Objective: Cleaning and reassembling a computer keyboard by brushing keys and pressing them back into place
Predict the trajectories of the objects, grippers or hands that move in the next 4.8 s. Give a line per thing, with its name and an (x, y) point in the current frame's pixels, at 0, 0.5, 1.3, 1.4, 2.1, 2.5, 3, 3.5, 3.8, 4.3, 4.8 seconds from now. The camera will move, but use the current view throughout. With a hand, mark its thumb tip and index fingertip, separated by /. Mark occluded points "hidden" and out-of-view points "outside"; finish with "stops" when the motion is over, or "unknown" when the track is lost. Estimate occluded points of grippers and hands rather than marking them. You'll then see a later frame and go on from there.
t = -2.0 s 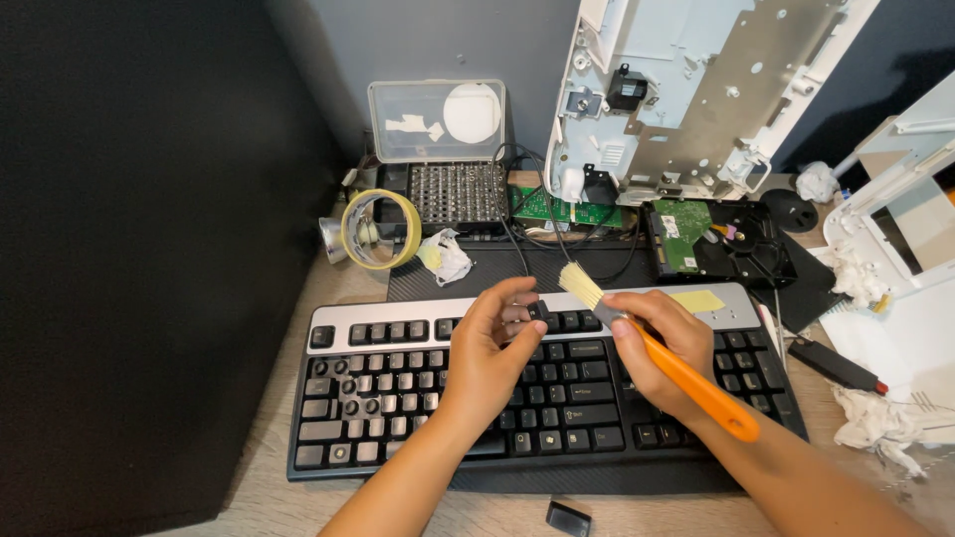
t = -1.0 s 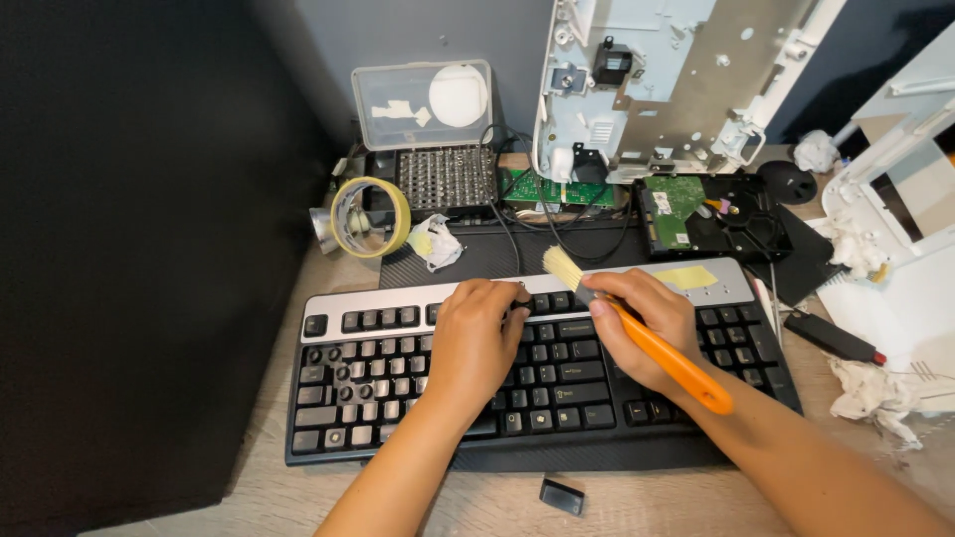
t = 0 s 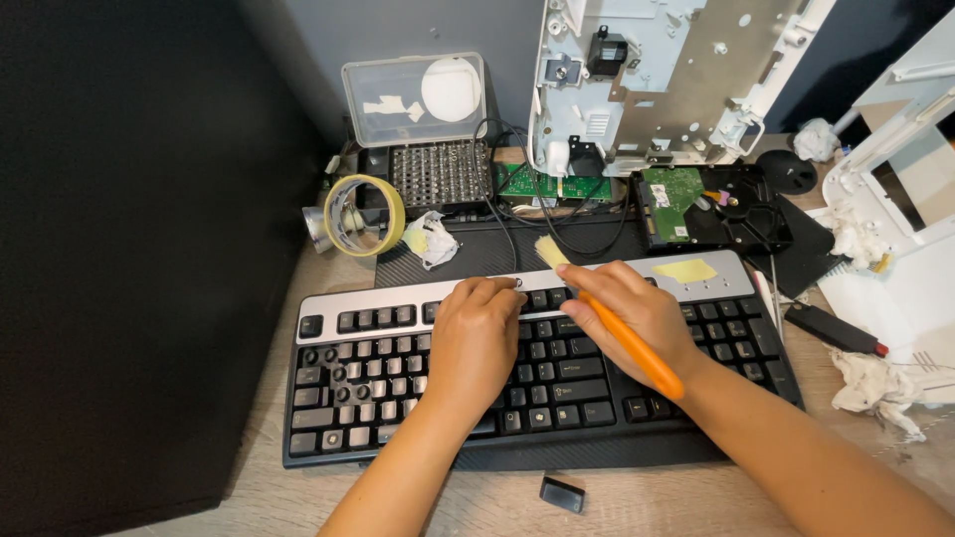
orange-handled brush: (613, 324) (590, 327) (585, 328) (587, 329) (569, 397) stops
thin metal pry tool: hidden (555, 287) (553, 289) (555, 290) (539, 304) (529, 306) (516, 309) (504, 312) stops
left hand: (512, 308)/(521, 304) (510, 315)/(525, 307) (507, 321)/(521, 308) (502, 321)/(522, 308) (447, 296)/(478, 258) (469, 303)/(492, 280) (473, 303)/(493, 285) (485, 310)/(493, 287) (487, 313)/(496, 293) stops
right hand: (573, 297)/(561, 272) (568, 307)/(558, 278) (566, 315)/(559, 282) (569, 322)/(559, 285) (584, 308)/(549, 298) (533, 296)/(532, 301) (522, 302)/(525, 309) (534, 319)/(514, 307) (540, 318)/(514, 306) (542, 316)/(515, 308) (528, 316)/(514, 309)

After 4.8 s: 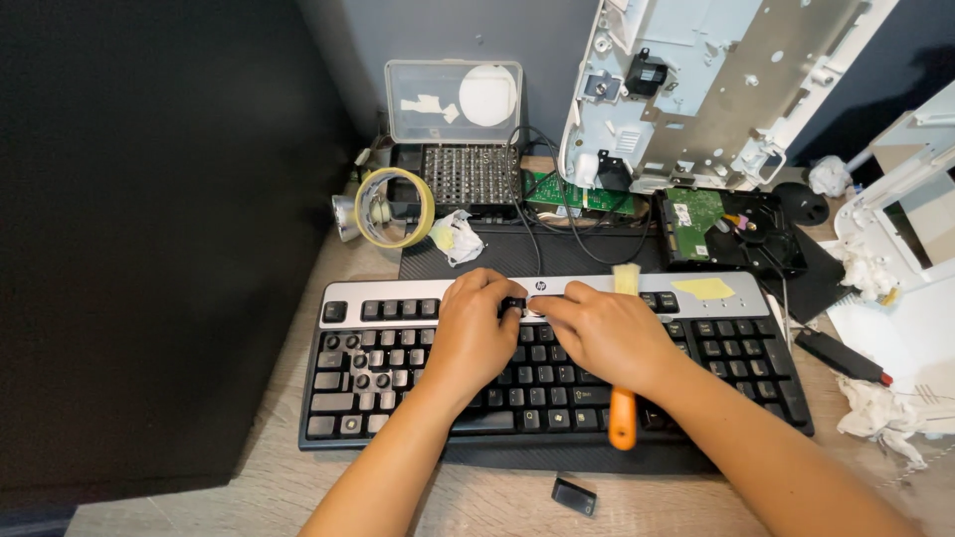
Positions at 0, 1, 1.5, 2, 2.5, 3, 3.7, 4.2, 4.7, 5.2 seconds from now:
right hand: (556, 318)/(540, 310) (565, 320)/(537, 308) (565, 325)/(537, 313) (550, 309)/(551, 322) (556, 298)/(565, 311) (549, 304)/(549, 309) (553, 309)/(549, 301) stops

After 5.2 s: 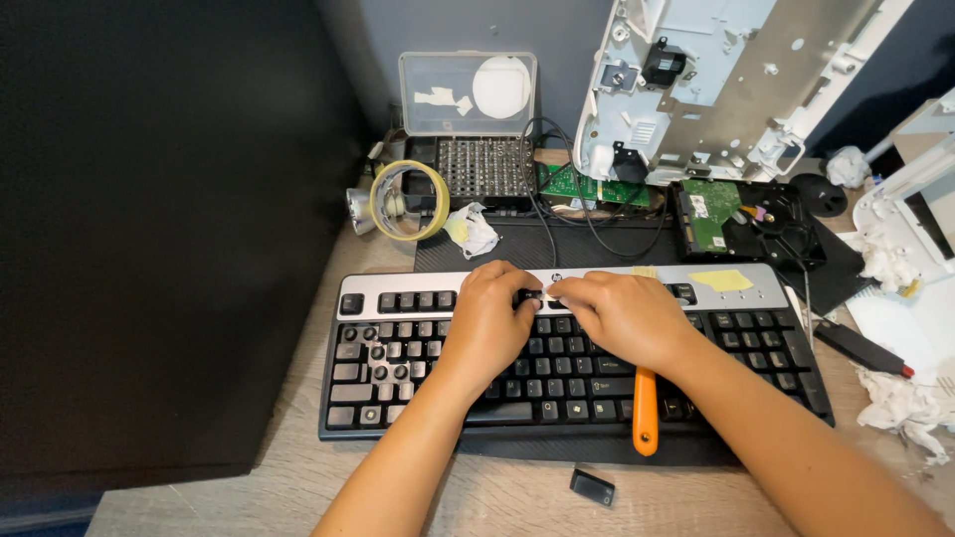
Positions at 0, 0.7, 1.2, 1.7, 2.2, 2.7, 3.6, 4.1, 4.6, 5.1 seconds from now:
thin metal pry tool: (554, 298) (549, 296) (548, 295) (547, 294) (550, 296) (551, 300) (552, 295) (561, 287) (544, 292) (574, 290)
right hand: (573, 299)/(560, 296) (578, 302)/(568, 296) (567, 294)/(568, 295) (564, 293)/(566, 295) (567, 304)/(563, 297) (571, 305)/(559, 299) (567, 295)/(573, 297) (559, 293)/(564, 288) (552, 285)/(573, 289) (557, 296)/(572, 292)

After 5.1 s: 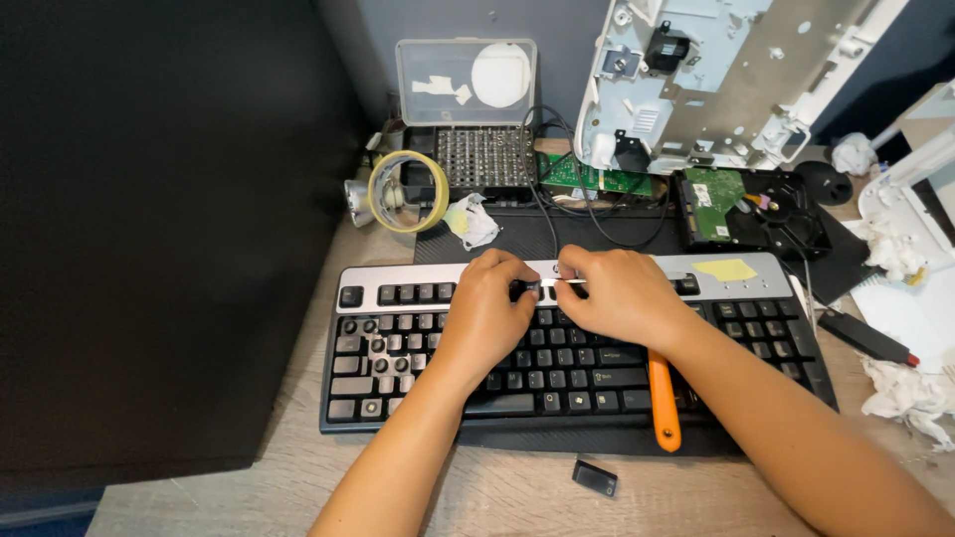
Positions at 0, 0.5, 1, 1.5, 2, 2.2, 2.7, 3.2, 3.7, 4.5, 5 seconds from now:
thin metal pry tool: (576, 280) (546, 281) (547, 282) (548, 283) (549, 284) hidden hidden hidden hidden hidden hidden
right hand: (559, 286)/(575, 282) (559, 277)/(571, 283) (559, 272)/(576, 278) (559, 273)/(575, 279) (582, 287)/(572, 286) (592, 284)/(584, 288) (576, 289)/(572, 298) (580, 318)/(560, 295) (580, 319)/(552, 288) stops

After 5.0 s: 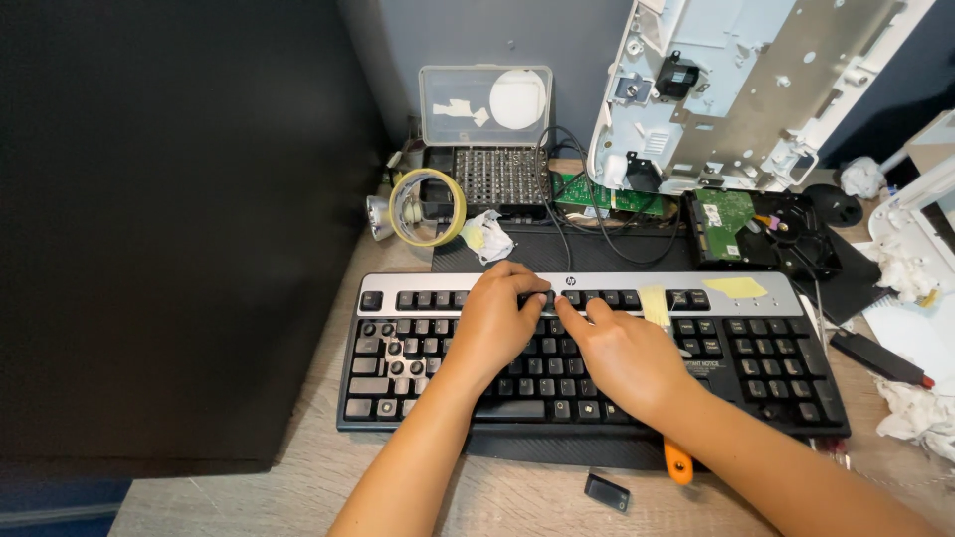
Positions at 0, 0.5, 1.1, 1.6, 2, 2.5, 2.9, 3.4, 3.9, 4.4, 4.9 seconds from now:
thin metal pry tool: hidden hidden (561, 286) (554, 286) (548, 286) (557, 288) (565, 290) (575, 292) stops
left hand: (539, 297)/(547, 288) (539, 297)/(546, 287) (538, 298)/(546, 286) (491, 278)/(526, 247) (492, 273)/(524, 240) (539, 299)/(542, 282) (538, 303)/(545, 290) (539, 301)/(546, 288) (543, 306)/(551, 292) stops
right hand: (596, 330)/(563, 301) (595, 321)/(556, 289) (588, 298)/(575, 281) (596, 299)/(577, 293) (570, 272)/(571, 282) (588, 280)/(593, 293) (572, 278)/(583, 295) (587, 305)/(588, 301) (590, 302)/(597, 298) (581, 301)/(604, 301) (580, 299)/(605, 300)

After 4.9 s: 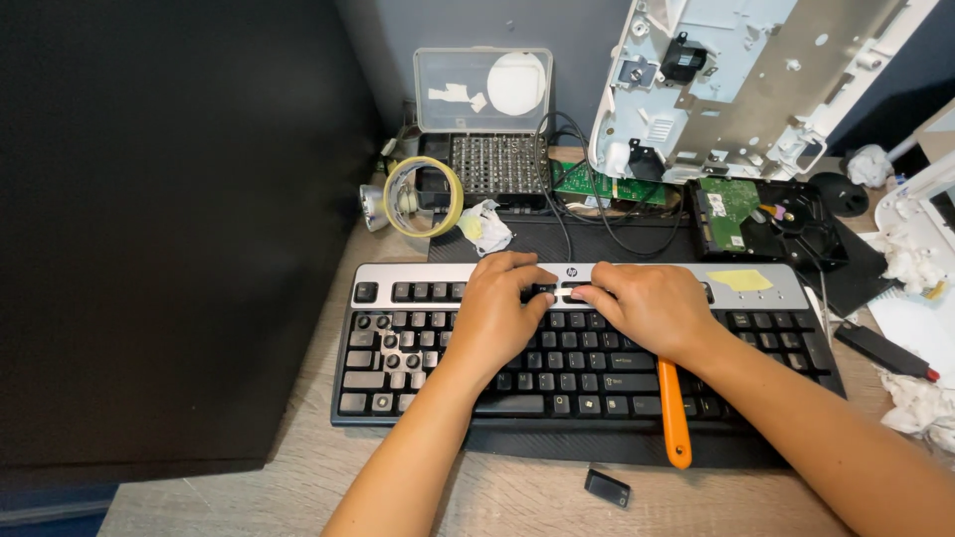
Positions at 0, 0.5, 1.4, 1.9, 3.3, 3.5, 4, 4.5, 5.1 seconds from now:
right hand: (581, 291)/(607, 292) (583, 288)/(593, 283) (564, 269)/(579, 269) (539, 246)/(569, 253) (584, 287)/(580, 287) (589, 297)/(580, 291) (596, 301)/(569, 292) stops

